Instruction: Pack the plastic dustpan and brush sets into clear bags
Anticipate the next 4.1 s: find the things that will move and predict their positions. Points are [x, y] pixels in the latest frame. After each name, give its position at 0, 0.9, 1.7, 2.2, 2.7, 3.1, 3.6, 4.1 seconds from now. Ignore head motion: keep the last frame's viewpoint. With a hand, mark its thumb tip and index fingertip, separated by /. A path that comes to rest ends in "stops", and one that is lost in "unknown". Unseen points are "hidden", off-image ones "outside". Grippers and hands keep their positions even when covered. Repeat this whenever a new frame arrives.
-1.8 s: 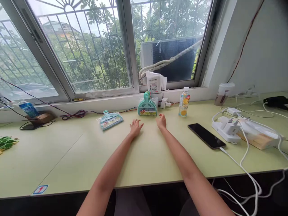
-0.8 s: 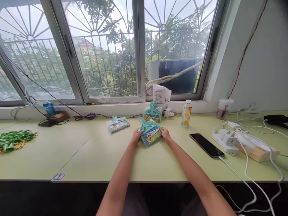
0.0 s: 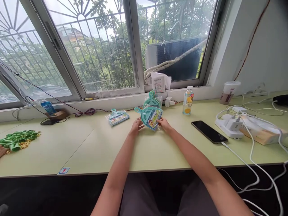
teal plastic dustpan: [150, 117] [155, 115] [154, 124] [153, 129] [151, 126] [148, 128] stops
teal hand brush with blue bristles: [151, 117] [155, 114] [154, 123] [153, 129] [169, 119] [166, 133] [169, 131] [170, 131]
colorful paper label: [155, 119] [161, 116] [171, 117] [161, 120] stops
clear plastic bag: [150, 116] [122, 115] [124, 122] stops
left hand: [142, 118]/[142, 118] [123, 120]/[119, 114] unknown
right hand: [155, 120]/[156, 119] [161, 117]/[163, 115] [171, 115]/[170, 120] [156, 120]/[156, 124] [166, 111]/[163, 117] [164, 120]/[165, 123] [171, 116]/[171, 119] [165, 126]/[168, 126]

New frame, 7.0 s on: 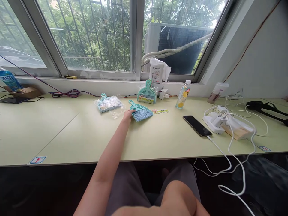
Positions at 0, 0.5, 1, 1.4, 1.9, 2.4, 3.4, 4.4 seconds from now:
teal plastic dustpan: [141, 112] [136, 110] [134, 109] [140, 107] [139, 106] [142, 105] [146, 111] [144, 113]
teal hand brush with blue bristles: [141, 112] [136, 111] [134, 110] [138, 105] [138, 105] [141, 104] [145, 111] [143, 113]
colorful paper label: [160, 111] [160, 111] [153, 107] [143, 110] [143, 111] [147, 108] [150, 112] [150, 113]
clear plastic bag: [115, 110] [115, 110] [115, 110] [115, 110] [115, 110] [115, 110] [118, 104] [128, 103]
left hand: [136, 111]/[134, 109] [132, 110]/[129, 105] [131, 108]/[128, 105] [139, 109]/[134, 107] [138, 111]/[133, 105] [140, 110]/[137, 105] [127, 111]/[127, 112] [125, 108]/[125, 109]

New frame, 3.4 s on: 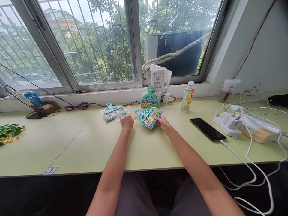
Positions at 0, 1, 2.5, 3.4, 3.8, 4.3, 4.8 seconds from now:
teal plastic dustpan: [150, 117] [148, 119] [148, 108] [151, 106] [153, 105] [150, 106] [150, 106]
teal hand brush with blue bristles: [149, 116] [147, 119] [147, 107] [150, 106] [152, 104] [150, 105] [149, 106]
colorful paper label: [153, 118] [151, 119] [152, 112] [155, 112] [157, 110] [156, 111] [156, 112]
clear plastic bag: [122, 112] [131, 110] [142, 101] [145, 102] [147, 101] [145, 102] [146, 103]
left hand: [131, 118]/[132, 119] [130, 116]/[130, 116] [145, 116]/[148, 117] [147, 114]/[142, 108] [152, 116]/[148, 112] [147, 113]/[139, 108] [148, 114]/[148, 111]
right hand: [153, 118]/[154, 116] [154, 119]/[153, 117] [151, 112]/[153, 111] [153, 113]/[156, 112] [155, 111]/[158, 110] [152, 113]/[154, 111] [152, 112]/[155, 111]

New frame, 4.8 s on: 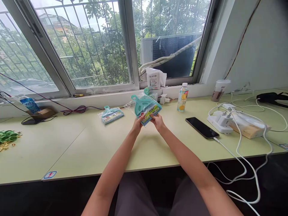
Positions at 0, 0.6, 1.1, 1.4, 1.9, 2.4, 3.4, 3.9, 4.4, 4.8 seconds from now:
teal plastic dustpan: [147, 108] [150, 109] [145, 107] [146, 109] [146, 110] [147, 108] [145, 110] [139, 110] [143, 114] [146, 117]
teal hand brush with blue bristles: [146, 107] [149, 109] [145, 107] [145, 108] [146, 108] [146, 107] [144, 109] [138, 109] [143, 113] [146, 115]
colorful paper label: [150, 113] [152, 116] [148, 113] [148, 113] [149, 114] [149, 113] [147, 115] [142, 114] [145, 118] [147, 122]
clear plastic bag: [142, 105] [148, 107] [145, 106] [145, 107] [145, 108] [147, 108] [145, 110] [139, 110] [143, 114] [146, 117]
left hand: [145, 115]/[145, 113] [148, 119]/[147, 115] [144, 117]/[144, 114] [145, 118]/[144, 114] [142, 117]/[147, 117] [142, 115]/[145, 113] [142, 119]/[142, 115] [135, 117]/[137, 114] [140, 121]/[143, 119] [142, 119]/[144, 119]
right hand: [149, 114]/[151, 112] [159, 109]/[160, 111] [154, 110]/[154, 108] [153, 111]/[155, 110] [151, 113]/[154, 111] [153, 113]/[155, 110] [151, 115]/[153, 112] [159, 112]/[157, 107] [153, 112]/[152, 112] [153, 117]/[155, 113]

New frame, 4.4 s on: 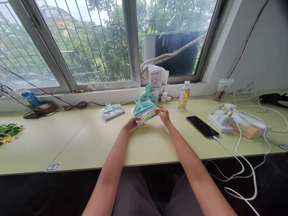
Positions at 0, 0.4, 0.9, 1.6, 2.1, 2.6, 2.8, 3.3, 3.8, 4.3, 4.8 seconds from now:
teal plastic dustpan: [144, 112] [147, 114] [148, 111] [113, 110] [112, 110] stops
teal hand brush with blue bristles: [144, 110] [147, 113] [148, 110] [113, 109] [112, 110] stops
colorful paper label: [146, 116] [148, 119] [148, 116] [115, 114] [114, 114] [112, 116] stops
clear plastic bag: [144, 112] [147, 114] [148, 111] [113, 110] [112, 110] [112, 113] stops
teal plastic dustpan: [148, 97] [148, 97] [148, 97] [148, 97] [148, 97] [148, 97] [148, 97] [141, 99] [140, 100] [139, 111] [141, 113]
teal hand brush with blue bristles: [148, 96] [148, 96] [148, 96] [148, 96] [148, 96] [148, 96] [148, 96] [143, 99] [142, 100] [142, 111] [141, 112]
colorful paper label: hidden [148, 104] [148, 104] [148, 104] [148, 104] [148, 104] [148, 104] [145, 105] [144, 107] [145, 119] [143, 117]
clear plastic bag: [148, 97] [148, 97] [148, 97] [148, 97] [148, 97] [148, 97] [148, 97] [143, 100] [143, 101] [144, 112] [141, 113]
left hand: [141, 119]/[143, 117] [143, 116]/[145, 117] [143, 116]/[141, 115] [111, 115]/[105, 115] [107, 114]/[99, 112] [134, 119]/[136, 117] [133, 121]/[135, 120] [132, 122]/[134, 121] [132, 123]/[135, 121] [140, 113]/[141, 114] [134, 111]/[137, 113]
right hand: [154, 110]/[153, 110] [154, 115]/[156, 111] [156, 112]/[158, 110] [153, 116]/[150, 115] [154, 118]/[150, 117] [152, 117]/[150, 113] [155, 110]/[158, 105] [153, 108]/[155, 106] [153, 108]/[153, 108] [155, 115]/[155, 116] [151, 121]/[153, 125]

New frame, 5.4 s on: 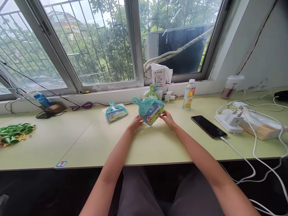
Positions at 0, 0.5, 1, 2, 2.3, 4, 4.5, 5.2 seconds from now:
teal plastic dustpan: [150, 110] [152, 112] [155, 117] [155, 113] [152, 117] [147, 123] [140, 124] [145, 124]
teal hand brush with blue bristles: [151, 110] [152, 111] [156, 114] [155, 112] [152, 116] [166, 115] [165, 124] [168, 125]
colorful paper label: [155, 115] [156, 116] [160, 114] [160, 112] [158, 115] [184, 113] stops
clear plastic bag: [150, 110] [151, 111] [118, 108] [110, 108] stops
left hand: [145, 115]/[146, 114] [140, 111]/[147, 115] [117, 111]/[120, 110] [127, 112]/[124, 109] [147, 116]/[148, 116] [141, 117]/[138, 121] [133, 117]/[133, 117] [135, 119]/[135, 121]
right hand: [158, 115]/[160, 113] [159, 115]/[162, 113] [161, 115]/[164, 114] [163, 113]/[165, 113] [160, 116]/[161, 115] [165, 107]/[163, 111] [165, 115]/[167, 116] [163, 119]/[165, 118]

